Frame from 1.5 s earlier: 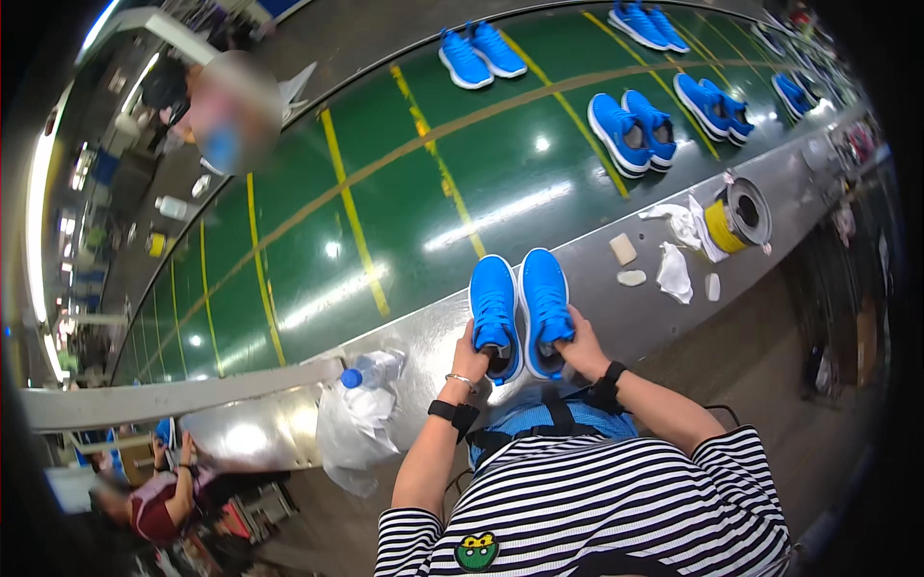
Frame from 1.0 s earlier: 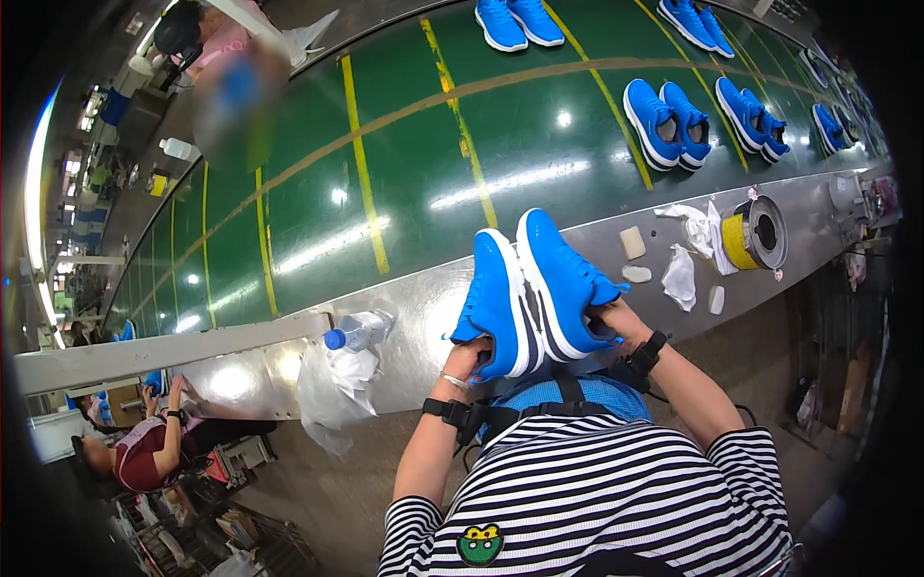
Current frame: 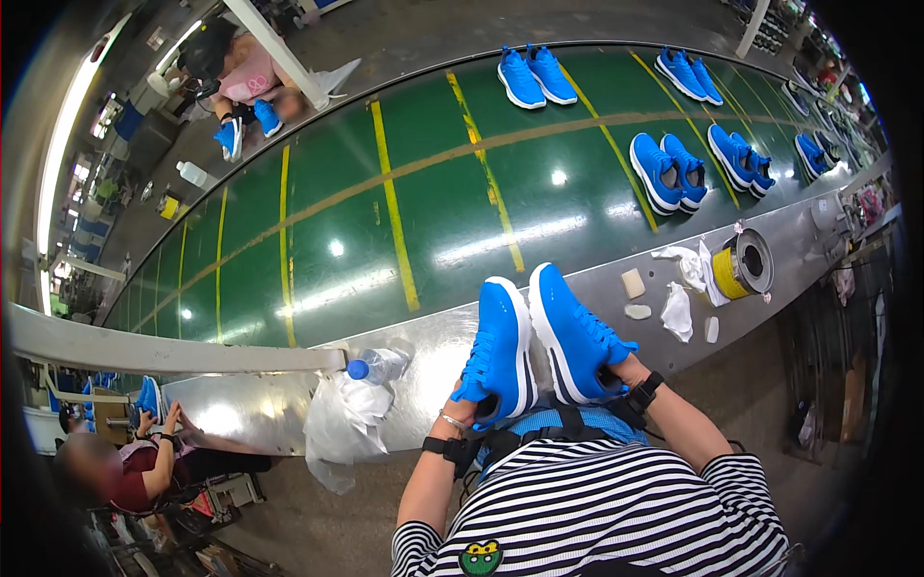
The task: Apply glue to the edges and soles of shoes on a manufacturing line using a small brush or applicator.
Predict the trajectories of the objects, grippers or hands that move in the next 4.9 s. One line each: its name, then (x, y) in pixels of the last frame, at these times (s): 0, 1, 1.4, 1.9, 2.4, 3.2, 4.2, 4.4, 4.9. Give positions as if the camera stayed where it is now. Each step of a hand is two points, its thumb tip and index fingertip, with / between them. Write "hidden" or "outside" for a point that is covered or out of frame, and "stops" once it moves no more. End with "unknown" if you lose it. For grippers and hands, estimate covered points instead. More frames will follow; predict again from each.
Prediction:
blue sneaker (left shoe): (500, 351) (481, 352) (490, 365) (482, 373) (492, 367) (498, 366) (487, 368) (479, 377) (481, 379)
small white cloth: (677, 312) (677, 312) (677, 312) (666, 309) (644, 305) (502, 324) (677, 324) (668, 315) (662, 312)
left hand: (489, 372)/(493, 355) (467, 377)/(451, 342) (476, 396)/(467, 360) (446, 404)/(443, 376) (507, 392)/(491, 340) (510, 393)/(497, 344) (497, 392)/(480, 343) (482, 401)/(452, 361) (473, 420)/(457, 383)
right hand: (589, 349)/(579, 336) (598, 357)/(605, 311) (579, 366)/(576, 332) (666, 299)/(673, 293) (655, 286)/(654, 281) (506, 324)/(509, 320) (669, 301)/(669, 298) (670, 293)/(670, 290) (605, 379)/(600, 346)

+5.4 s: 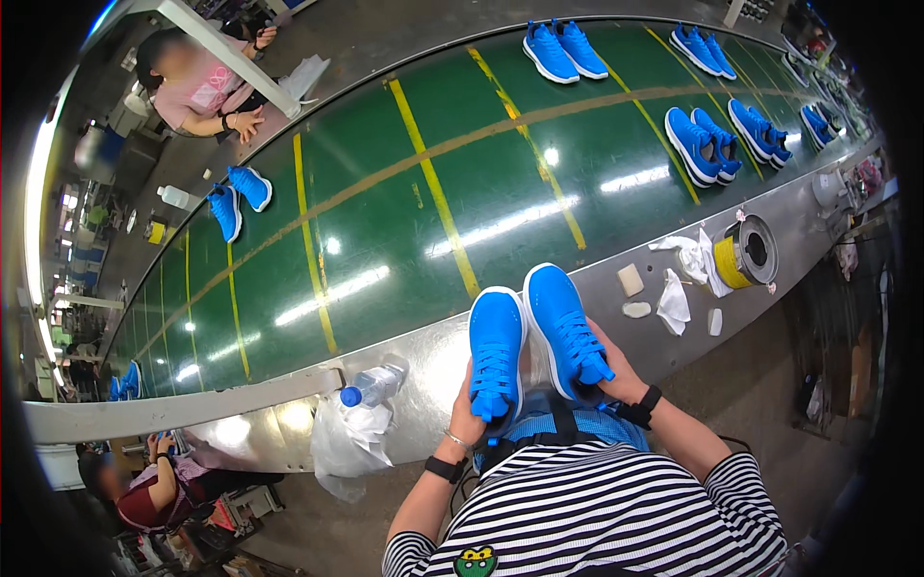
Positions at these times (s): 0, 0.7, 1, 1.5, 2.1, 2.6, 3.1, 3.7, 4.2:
blue sneaker (left shoe): (497, 358) (496, 359) (498, 365) (472, 362) (467, 361) (463, 357) (459, 338) (461, 318) (463, 346)
blue sneaker (right shoe): (564, 329) (542, 337) (547, 342) (547, 336) (542, 339) (543, 342) (537, 316) (521, 303) (519, 328)
left hand: (491, 393)/(474, 359) (499, 394)/(462, 357) (473, 374)/(467, 353) (441, 357)/(452, 353) (432, 353)/(453, 356) (427, 351)/(454, 353) (426, 334)/(455, 324) (439, 325)/(464, 312) (463, 360)/(462, 348)
right hand: (583, 361)/(586, 318) (562, 367)/(574, 323) (571, 332)/(564, 322) (571, 315)/(558, 319) (570, 312)/(551, 324) (572, 316)/(550, 327) (568, 299)/(535, 312) (549, 286)/(512, 290) (537, 340)/(540, 320)

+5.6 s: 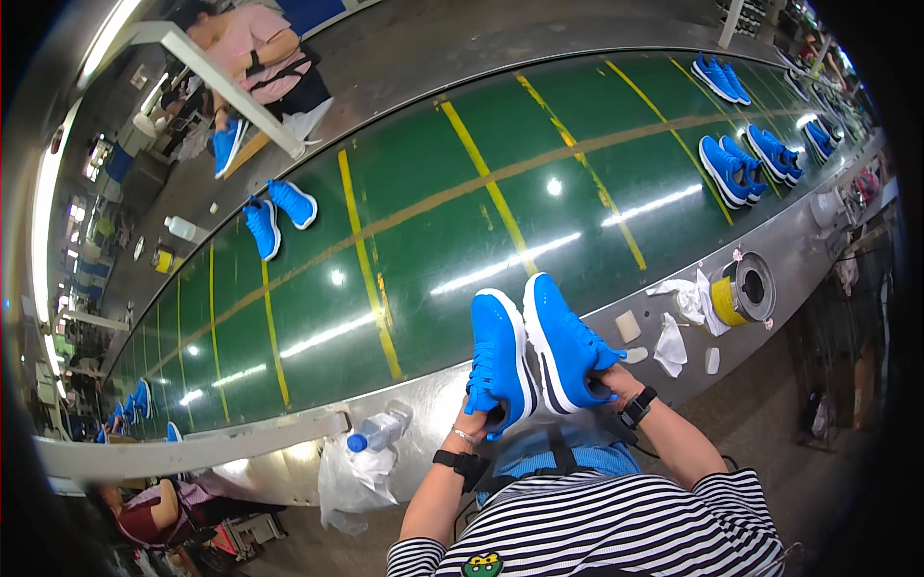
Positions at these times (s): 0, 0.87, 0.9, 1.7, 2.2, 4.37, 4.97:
blue sneaker (left shoe): (500, 361) (579, 232) stops
blue sneaker (right shoe): (567, 343) (627, 234) stops
left hand: (497, 393)/(495, 373) (527, 350)/(525, 341) (525, 357)/(525, 351) (643, 428)/(638, 416) (635, 476)/(635, 458) (337, 557)/(334, 550) (306, 544)/(305, 538)
right hand: (581, 369)/(573, 357) (615, 334)/(610, 340) (617, 346)/(611, 353) (749, 494)/(723, 498) (735, 523)/(719, 534) unknown

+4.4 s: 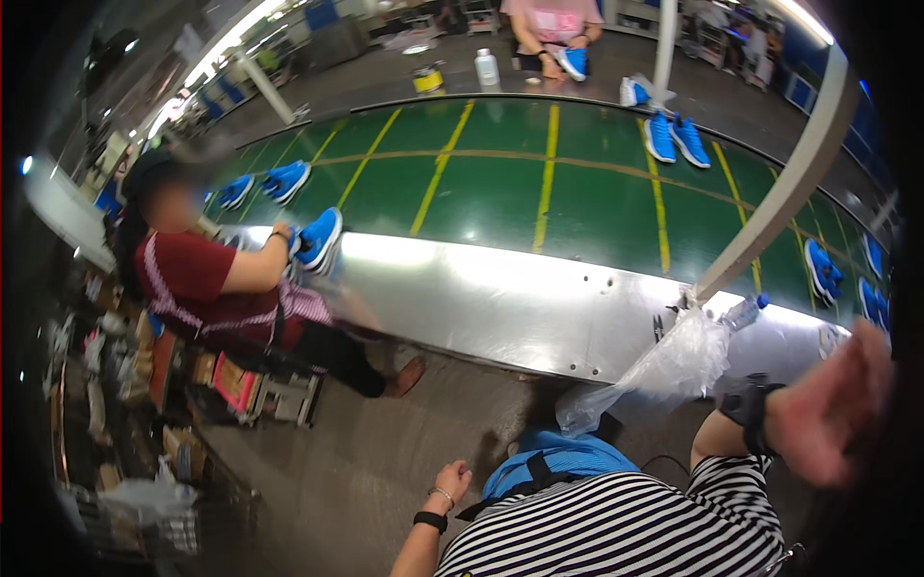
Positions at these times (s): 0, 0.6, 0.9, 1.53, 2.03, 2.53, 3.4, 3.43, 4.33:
blue sneaker (left shoe): (296, 242) (296, 242) (296, 242) (296, 242) (296, 242) (296, 242) (296, 242) (296, 242) (404, 202)
blue sneaker (right shoe): (321, 239) (321, 239) (321, 239) (321, 239) (321, 239) (321, 239) (321, 239) (321, 239) (433, 192)
left hand: (471, 473)/(465, 463) (437, 442)/(433, 435) (451, 415)/(450, 408) (439, 353)/(442, 346) (417, 325)/(420, 318) (417, 312)/(414, 290) (375, 267)/(360, 247) (367, 262)/(353, 241) (404, 206)/(410, 192)
right hand: (858, 453)/(860, 410) (668, 326)/(587, 339) (648, 268)/(601, 289) (491, 303)/(496, 290) (463, 310)/(464, 295) (533, 355)/(542, 350) (526, 366)/(541, 359) (523, 366)/(539, 358) (511, 372)/(523, 363)

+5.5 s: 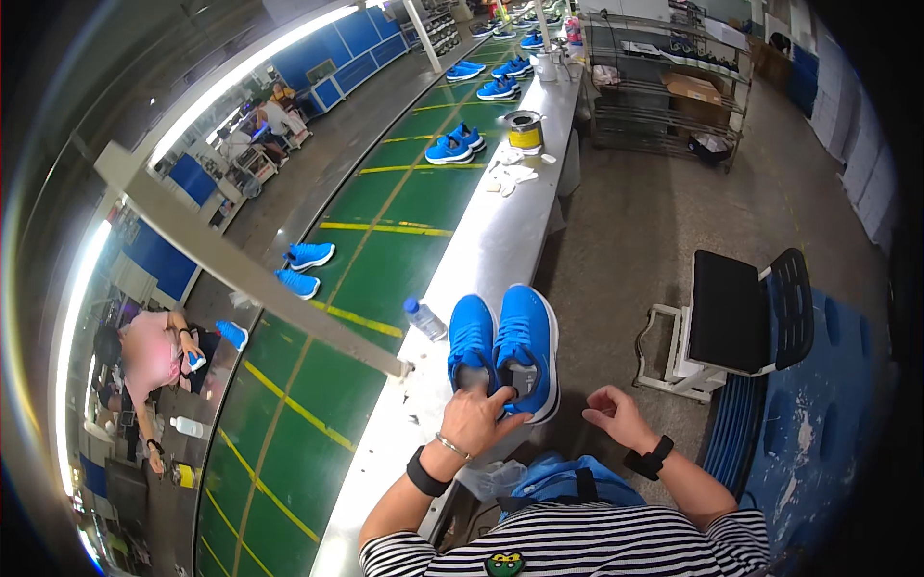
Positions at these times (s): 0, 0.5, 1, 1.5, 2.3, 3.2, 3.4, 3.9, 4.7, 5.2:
blue sneaker (left shoe): (472, 351) (482, 275) (480, 297) (492, 317) (498, 323) (484, 308) (480, 307) (490, 317) (485, 320) (480, 319)
blue sneaker (right shoe): (525, 351) (521, 257) (504, 265) (489, 243) (501, 239) (486, 237) (483, 244) (493, 255) (489, 242) (484, 241)
left hand: (524, 416)/(507, 397) (534, 299)/(520, 287) (487, 284)/(464, 286) (485, 287)/(479, 287) (486, 300)/(482, 298) (489, 301)/(453, 287) (494, 288)/(453, 291) (495, 294)/(455, 302) (443, 301)/(463, 306) (441, 293)/(447, 303)
right hand: (585, 415)/(591, 402) (529, 275)/(541, 262) (515, 264)/(512, 251) (495, 225)/(491, 234) (511, 226)/(502, 233) (514, 226)/(485, 213) (510, 238)/(482, 220) (504, 235)/(494, 237) (480, 217)/(486, 233) (478, 215)/(481, 231)

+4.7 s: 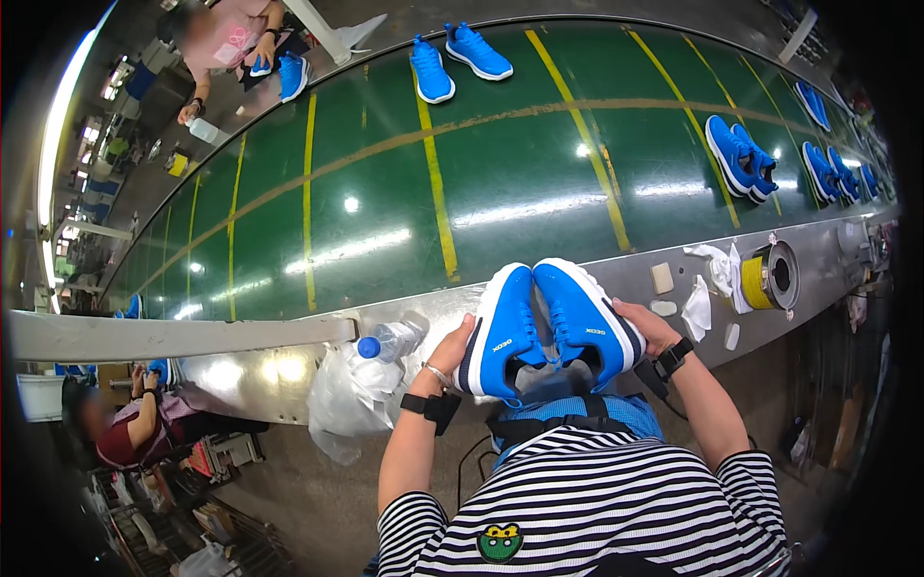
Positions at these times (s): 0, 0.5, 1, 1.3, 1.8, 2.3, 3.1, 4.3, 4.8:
blue sneaker (left shoe): (501, 333) (503, 324) (507, 322) (495, 303) (515, 281) (513, 294) (515, 308) hidden (517, 312)
blue sneaker (right shoe): (585, 320) (586, 311) (585, 311) (593, 287) (582, 273) (574, 282) (582, 292) (580, 279) (568, 299)
left hand: (470, 314)/(488, 324) (473, 314)/(476, 312) (478, 312)/(482, 309) (470, 292)/(485, 294) (483, 278)/(511, 273) (500, 311)/(513, 311) (505, 351)/(507, 332) unknown
right hand: (613, 300)/(597, 310) (615, 295)/(598, 299) (613, 295)/(594, 302) (621, 274)/(596, 281) (614, 265)/(582, 263) (603, 304)/(589, 302) (598, 333)/(589, 316) (608, 333)/(619, 291) (580, 350)/(599, 314)

